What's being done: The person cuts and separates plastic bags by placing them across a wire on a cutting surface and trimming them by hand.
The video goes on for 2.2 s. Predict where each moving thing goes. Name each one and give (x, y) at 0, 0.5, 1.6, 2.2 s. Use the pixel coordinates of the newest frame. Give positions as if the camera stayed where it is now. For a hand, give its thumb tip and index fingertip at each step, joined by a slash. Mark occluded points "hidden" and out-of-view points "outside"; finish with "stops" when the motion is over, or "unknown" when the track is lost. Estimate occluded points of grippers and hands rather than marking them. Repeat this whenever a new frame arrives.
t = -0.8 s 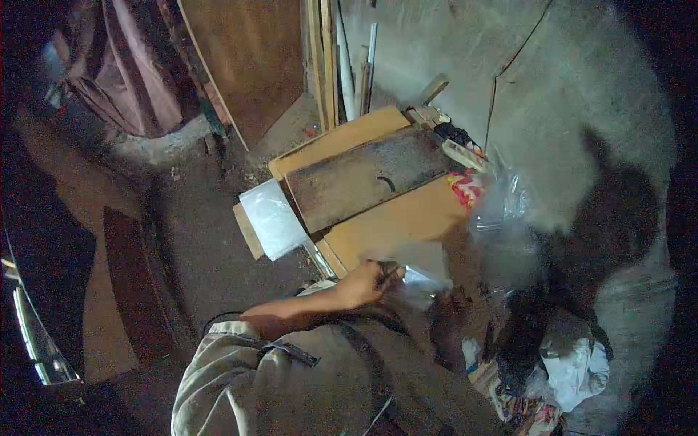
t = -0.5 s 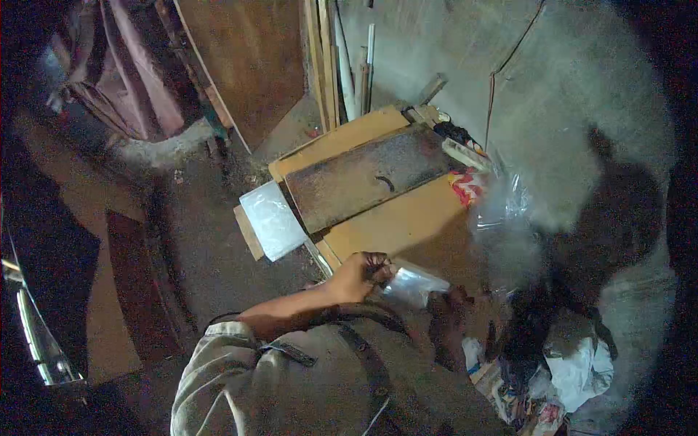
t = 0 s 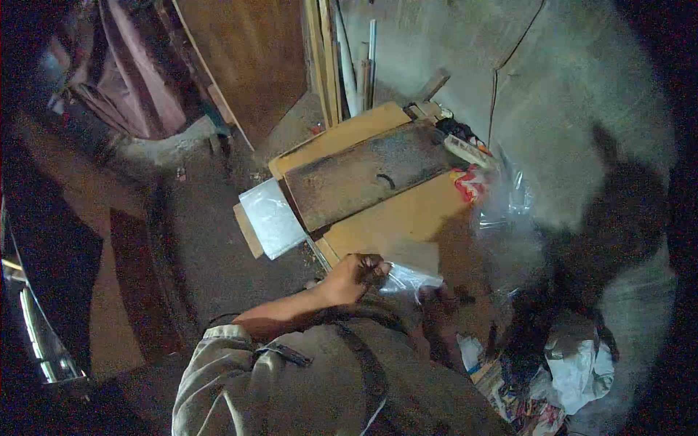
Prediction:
clear plastic bag: (411, 275) (414, 271) (396, 240) (392, 269)
left hand: (385, 269)/(378, 273) (382, 258)/(379, 261) (358, 245)/(363, 257) (366, 258)/(364, 248)
right hand: (421, 295)/(423, 290) (425, 298)/(434, 283) (470, 295)/(466, 295) (422, 270)/(415, 267)

